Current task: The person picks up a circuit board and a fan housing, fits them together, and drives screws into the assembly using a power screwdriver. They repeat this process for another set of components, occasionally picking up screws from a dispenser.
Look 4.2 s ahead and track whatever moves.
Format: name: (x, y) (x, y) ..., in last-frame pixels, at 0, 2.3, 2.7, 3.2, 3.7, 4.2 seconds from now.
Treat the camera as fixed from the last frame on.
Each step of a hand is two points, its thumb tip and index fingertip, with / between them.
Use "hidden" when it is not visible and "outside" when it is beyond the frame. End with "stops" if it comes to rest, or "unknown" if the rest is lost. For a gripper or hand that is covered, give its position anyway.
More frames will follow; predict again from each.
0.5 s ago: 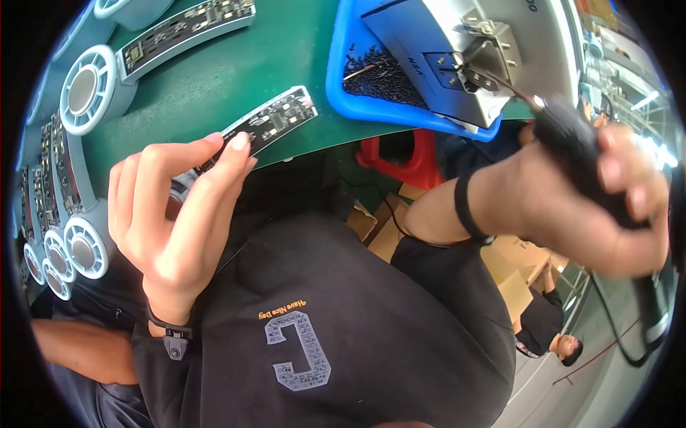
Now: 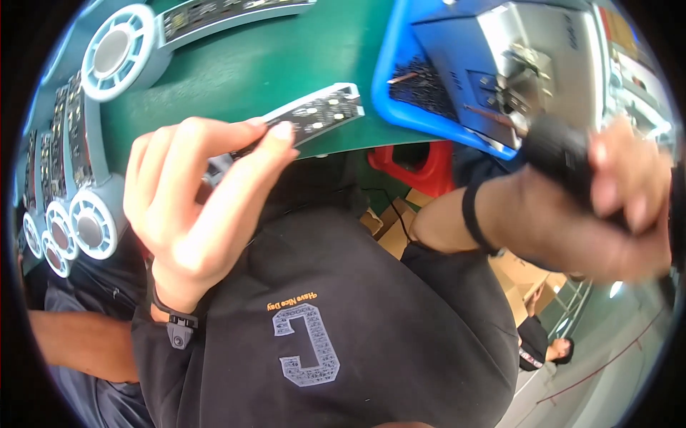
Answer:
black power screwdriver: (573, 163) (484, 165) (472, 159) (576, 216) (606, 126) (531, 202)
light blue fan housing with circuit board: (273, 131) hidden (281, 137) (277, 130) (288, 120) (266, 136)
right hand: (666, 229)/(644, 207) (612, 275)/(610, 236) (613, 244)/(595, 201) (653, 259)/(649, 236) (667, 168)/(647, 163) (660, 267)/(622, 255)

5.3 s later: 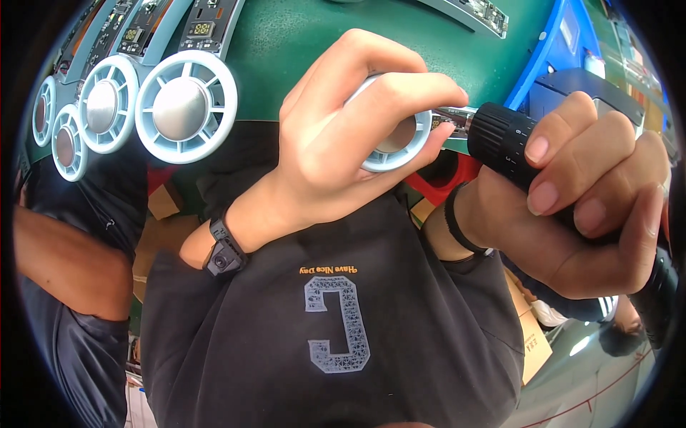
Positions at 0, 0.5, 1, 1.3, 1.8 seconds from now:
black power screwdriver: (541, 166) (614, 249) (631, 197) (573, 265) (516, 219)
light blue fan housing with circuit board: (437, 121) (446, 110) (430, 115) (430, 121) (419, 118)
left hand: (421, 132)/(448, 87) (429, 117)/(459, 76) (418, 128)/(434, 73) (417, 131)/(437, 76) (418, 137)/(440, 87)
right hand: (641, 239)/(603, 235) (644, 299)/(633, 287) (665, 240)/(649, 238) (619, 348)/(600, 332) (617, 320)/(624, 295)

